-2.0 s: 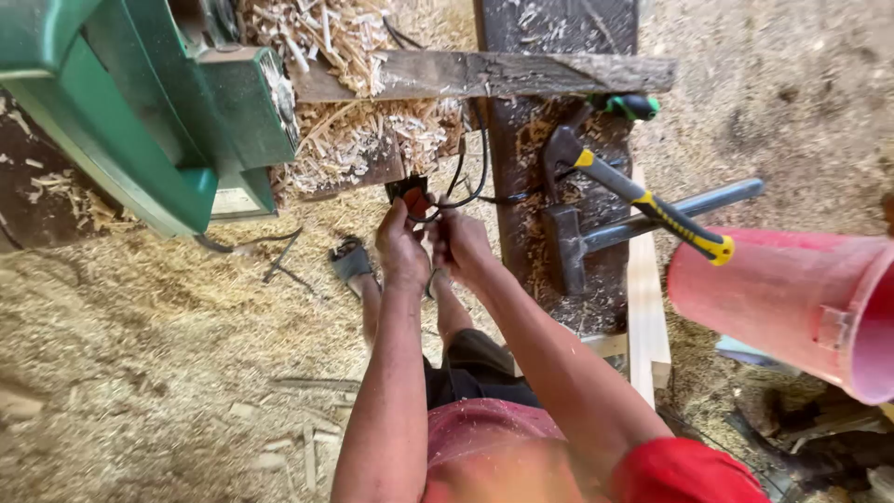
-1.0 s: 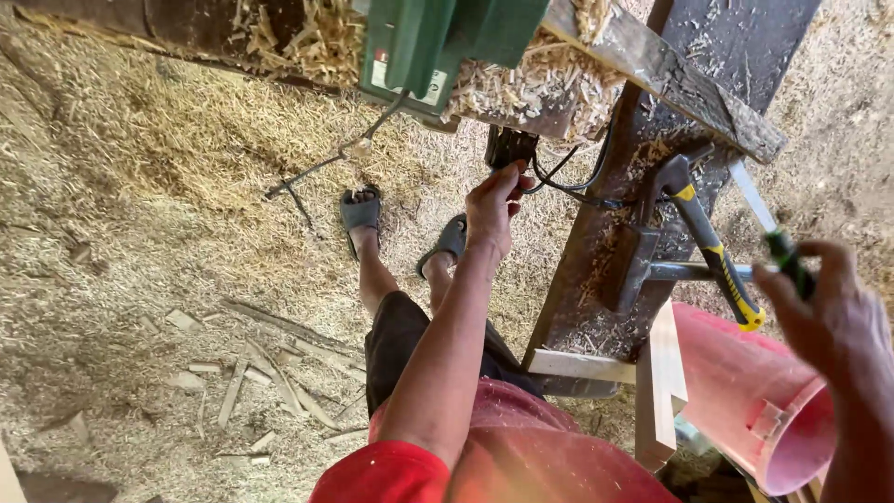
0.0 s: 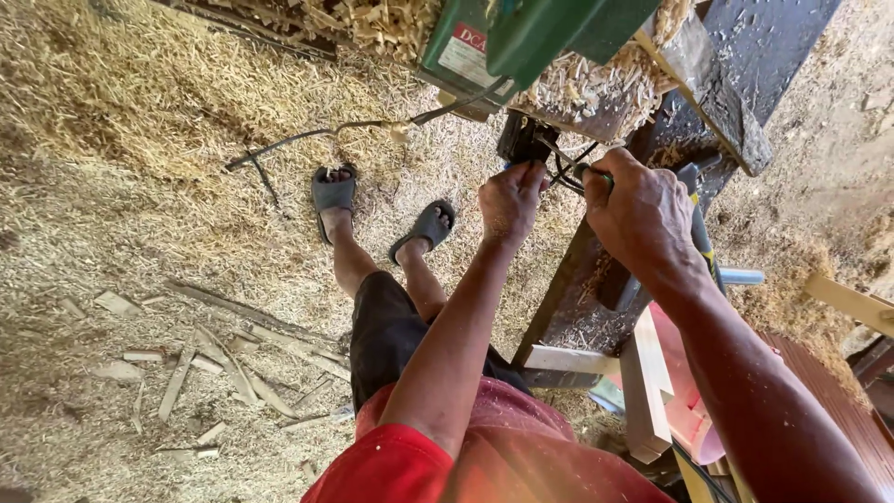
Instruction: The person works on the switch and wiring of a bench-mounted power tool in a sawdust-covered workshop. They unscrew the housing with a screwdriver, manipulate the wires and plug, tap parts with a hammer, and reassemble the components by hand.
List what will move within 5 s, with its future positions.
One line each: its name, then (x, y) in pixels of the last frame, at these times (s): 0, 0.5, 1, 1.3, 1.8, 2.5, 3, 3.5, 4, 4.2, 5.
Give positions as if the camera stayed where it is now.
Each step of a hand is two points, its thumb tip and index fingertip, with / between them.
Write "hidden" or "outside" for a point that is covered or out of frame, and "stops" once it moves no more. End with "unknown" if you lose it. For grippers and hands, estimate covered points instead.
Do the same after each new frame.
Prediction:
green and black screwdriver: (587, 173) (574, 167) (568, 165) (594, 186) (583, 171) (582, 169) (627, 240) (659, 353) (705, 351) (651, 347) (718, 468)
black power cord with plug: (562, 170) (558, 169) (553, 176) (556, 178) (556, 176) (562, 174) (558, 176) (547, 185) (547, 185) (547, 185) (553, 191)
left hand: (539, 166)/(542, 173) (538, 166)/(541, 180) (533, 160)/(536, 181) (533, 161)/(538, 175) (531, 161)/(537, 176) (532, 155)/(536, 169) (524, 142)/(518, 160) (496, 146)/(474, 180) (256, 202)/(260, 204) (292, 150)/(299, 155) (482, 148)/(488, 154)
right hand: (587, 175)/(596, 170) (578, 171)/(580, 170) (574, 170)/(583, 179) (596, 192)/(610, 193) (590, 172)/(592, 170) (593, 168)/(599, 185) (641, 245)/(642, 248) (672, 362)/(661, 361) (704, 350)/(700, 339) (651, 356)/(647, 346) (722, 464)/(717, 452)

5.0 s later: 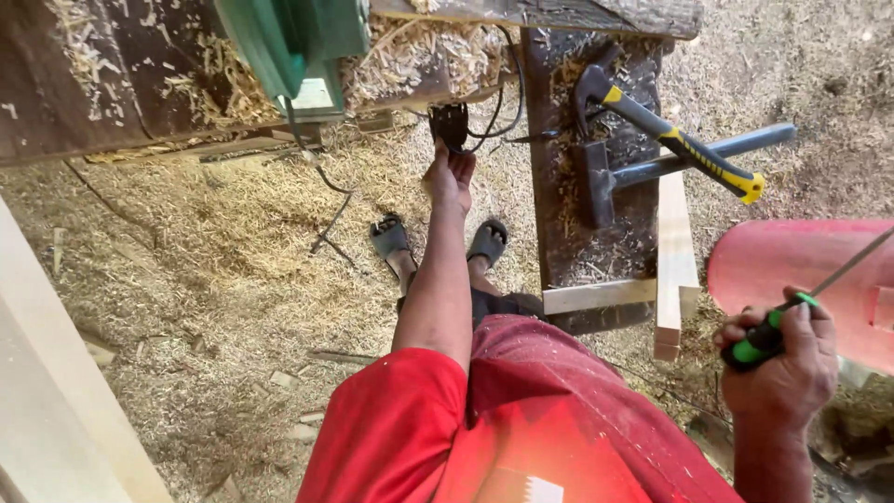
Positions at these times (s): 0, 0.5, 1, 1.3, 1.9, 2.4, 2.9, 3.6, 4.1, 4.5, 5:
green and black screwdriver: (785, 319) (813, 312) (827, 317) (827, 315) (784, 268) (756, 254) (714, 263) (632, 162) (623, 159) stops
black power cord with plug: (482, 138) (482, 141) (481, 140) (482, 137) (482, 127) (484, 134) (484, 133) (488, 139) (476, 120) (471, 102) (480, 115)
left hand: (438, 142)/(451, 145) (433, 144)/(447, 150) (431, 146)/(445, 152) (433, 144)/(446, 147) (441, 154)/(445, 149) (442, 158)/(445, 151) (422, 152)/(441, 150) (444, 155)/(447, 162) (435, 148)/(450, 147) (432, 139)/(437, 157) (440, 136)/(438, 150)
right hand: (795, 314)/(787, 303) (831, 307)/(817, 297) (850, 315)/(832, 303) (848, 316)/(830, 303) (804, 271)/(787, 262) (762, 256)/(760, 243) (722, 262)/(710, 248) (618, 174)/(634, 151) (494, 152)/(491, 155) (459, 139)/(458, 153) (451, 153)/(447, 160)

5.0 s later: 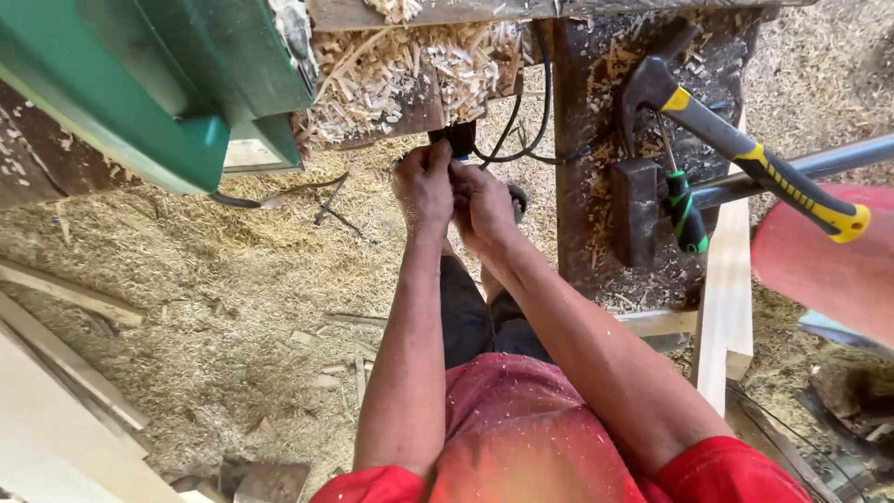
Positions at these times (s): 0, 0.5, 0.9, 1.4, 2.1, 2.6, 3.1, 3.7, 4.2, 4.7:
black power cord with plug: (493, 154) (495, 148) (499, 150) (496, 150) (505, 149) (495, 148) (496, 152) (496, 154) (500, 146) (509, 135)
left hand: (444, 141)/(443, 153) (437, 141)/(446, 148) (442, 138)/(448, 145) (441, 140)/(447, 148) (449, 139)/(456, 148) (439, 136)/(446, 148) (442, 134)/(450, 149) (444, 132)/(444, 158) (461, 155)/(462, 154) (461, 134)/(472, 142)
right hand: (458, 166)/(453, 174) (454, 161)/(456, 175) (459, 159)/(460, 179) (459, 159)/(454, 174) (464, 155)/(460, 171) (461, 163)/(448, 168) (463, 165)/(450, 164) (464, 161)/(456, 173) (514, 207)/(506, 204) (555, 252)/(558, 248)

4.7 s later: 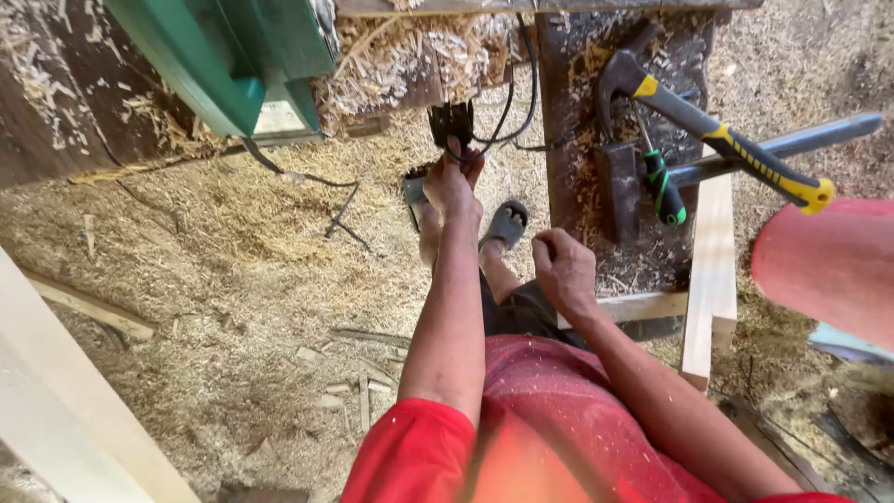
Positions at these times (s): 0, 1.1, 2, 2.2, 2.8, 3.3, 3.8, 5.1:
left hand: (448, 140)/(460, 148) (439, 153)/(443, 154) (446, 161)/(449, 151) (450, 157)/(453, 149) (452, 149)/(455, 151) (452, 149)/(455, 151) (450, 149)/(454, 152) (441, 180)/(448, 178)
right hand: (536, 237)/(540, 234) (535, 230)/(539, 227) (538, 229)/(541, 230) (539, 230)/(542, 230) (539, 231)/(542, 232) (539, 231)/(542, 231) (539, 231)/(542, 231) (528, 204)/(532, 204)

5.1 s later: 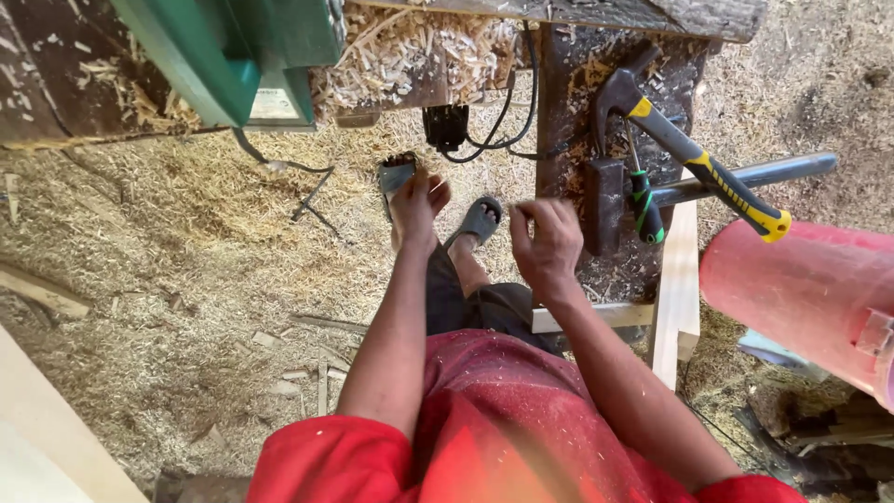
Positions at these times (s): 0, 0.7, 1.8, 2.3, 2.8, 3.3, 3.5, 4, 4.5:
yellow and black claw hammer: (696, 159) (696, 159) (696, 159) (696, 159) (683, 153) (732, 233) (713, 263) (697, 253) (700, 225)
black power cord with plug: (485, 144) (476, 110) (537, 131) (532, 130) (512, 124) (507, 130) (504, 128) (498, 129) (510, 131)
left hand: (421, 172)/(428, 170) (384, 267)/(392, 264) (522, 185)/(525, 165) (543, 140)/(552, 144) (572, 171)/(552, 190) (569, 170)/(554, 185) (562, 165)/(542, 186) (556, 168)/(539, 191) (562, 168)/(550, 186)
right hand: (515, 209)/(519, 210) (478, 118)/(498, 130) (566, 141)/(550, 145) (599, 190)/(599, 167) (677, 175)/(699, 163) (728, 277)/(754, 257) (708, 280)/(736, 267) (698, 270)/(715, 267) (702, 253)/(723, 247)

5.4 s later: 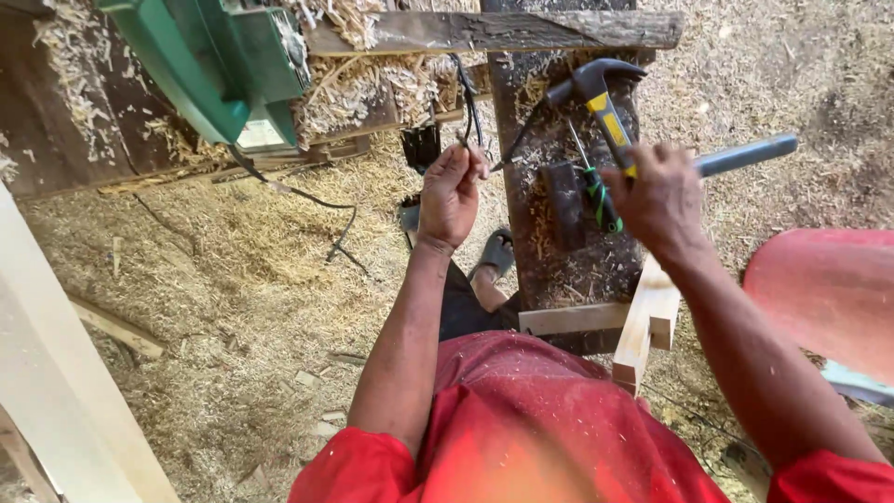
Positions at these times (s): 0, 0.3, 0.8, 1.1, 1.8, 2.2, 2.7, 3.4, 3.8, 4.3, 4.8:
green and black screwdriver: (596, 190) (593, 190) (506, 153) (463, 86) (405, 11) outside (390, 65) outside (421, 3) outside (404, 12)
black power cord with plug: (469, 136) (467, 139) (454, 129) (445, 119) (439, 114) (429, 106) (429, 78) (429, 97) stops
left hand: (461, 153)/(475, 158) (440, 150)/(452, 161) (399, 109)/(416, 117) (387, 73)/(401, 79) (391, 71)/(408, 78) (390, 75)/(405, 81) (390, 68)/(406, 83) (387, 70)/(401, 73) (390, 70)/(405, 76) (392, 90)/(404, 88) (390, 70)/(406, 79)
right hand: (602, 171)/(626, 161) (599, 209)/(607, 188) (504, 173)/(515, 144) (480, 102)/(481, 82) (433, 47)/(431, 33) (414, 3)/(445, 29) (421, 75)/(424, 82) (422, 34)/(426, 29) (455, 35)/(451, 32) outside/(295, 15) (439, 32)/(435, 33)

